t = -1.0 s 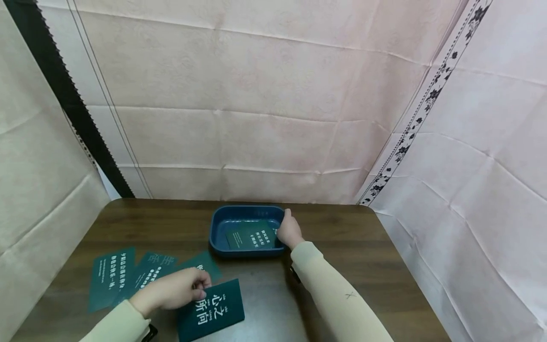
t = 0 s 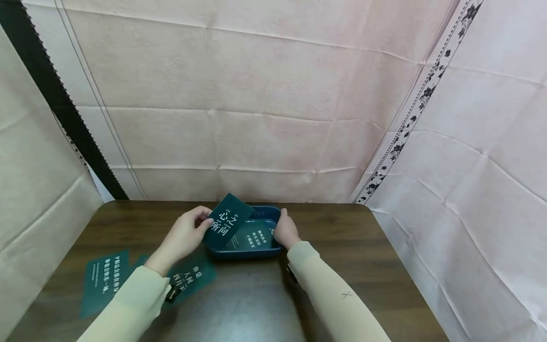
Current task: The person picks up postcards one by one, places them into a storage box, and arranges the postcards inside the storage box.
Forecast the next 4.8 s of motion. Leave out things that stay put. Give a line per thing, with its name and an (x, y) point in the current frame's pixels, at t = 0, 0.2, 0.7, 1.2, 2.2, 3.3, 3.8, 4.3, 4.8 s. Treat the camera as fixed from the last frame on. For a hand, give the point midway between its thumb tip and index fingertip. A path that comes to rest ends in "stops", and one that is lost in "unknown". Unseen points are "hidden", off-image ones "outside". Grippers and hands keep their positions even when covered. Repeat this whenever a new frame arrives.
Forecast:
green postcard with large 心之所向 lettering: (226, 221) (230, 220) (239, 224) (239, 233) (240, 235) (239, 237) stops
left hand: (211, 218) (217, 216) (231, 219) (232, 226) (231, 227) (234, 226) (214, 228) (197, 249) (191, 263)

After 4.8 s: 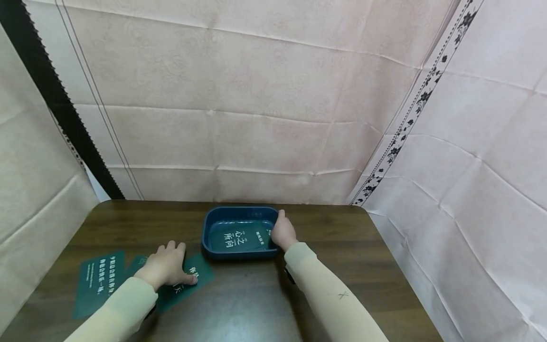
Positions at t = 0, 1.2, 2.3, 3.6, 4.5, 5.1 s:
green postcard with 你是人间四月天 lettering: (185, 282) (186, 283) (178, 294) (194, 280) (200, 254) (215, 219)
left hand: (188, 264) (186, 271) (182, 284) (192, 264) (198, 239) (208, 208)

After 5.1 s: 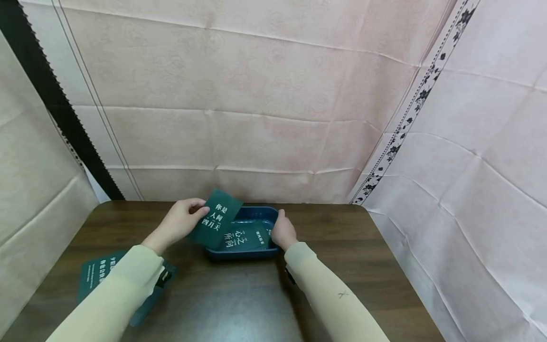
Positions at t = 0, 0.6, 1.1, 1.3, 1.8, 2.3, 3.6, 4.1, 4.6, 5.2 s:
green postcard with 你是人间四月天 lettering: (214, 219) (227, 221) (237, 228) (237, 229) (236, 230) (238, 233) (237, 239) stops
green postcard with two lines of small text: (149, 299) (149, 299) (149, 299) (149, 299) (149, 299) (149, 299) (149, 299) (149, 299) (158, 272) (152, 273)
left hand: (207, 208) (222, 210) (233, 220) (230, 222) (229, 223) (227, 226) (213, 231) (165, 259) (150, 269) (149, 278)

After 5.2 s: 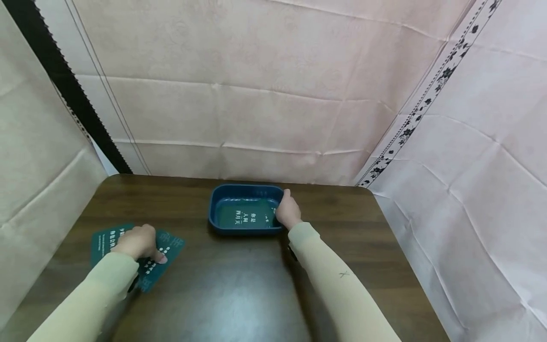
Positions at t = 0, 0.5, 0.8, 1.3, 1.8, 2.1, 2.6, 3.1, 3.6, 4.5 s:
green postcard with two lines of small text: (153, 261) (152, 262) (152, 261) (150, 261) (151, 256) (153, 253) (160, 237) (182, 214) (202, 198) (226, 201)
left hand: (157, 252) (156, 248) (156, 248) (156, 249) (156, 237) (158, 232) (166, 214) (178, 194) (192, 182) (221, 186)

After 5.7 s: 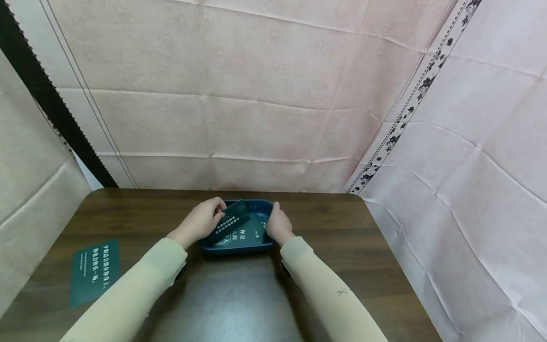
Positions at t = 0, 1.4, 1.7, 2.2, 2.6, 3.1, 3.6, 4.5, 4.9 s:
green postcard with two lines of small text: (226, 223) (235, 232) (235, 233) (233, 232) stops
left hand: (223, 213) (226, 230) (226, 231) (226, 226) (200, 212) (129, 230) (96, 248) (92, 256) (94, 255)

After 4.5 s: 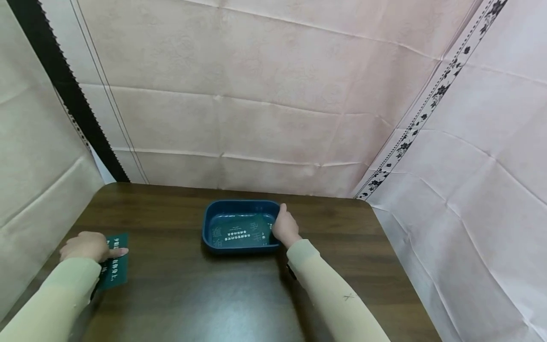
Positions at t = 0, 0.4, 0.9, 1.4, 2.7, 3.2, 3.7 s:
green postcard with two lines of bold text: (109, 264) (109, 265) (111, 263) (114, 262) (121, 254) (138, 239) (163, 217)
left hand: (104, 248) (106, 248) (107, 246) (107, 245) (114, 236) unknown

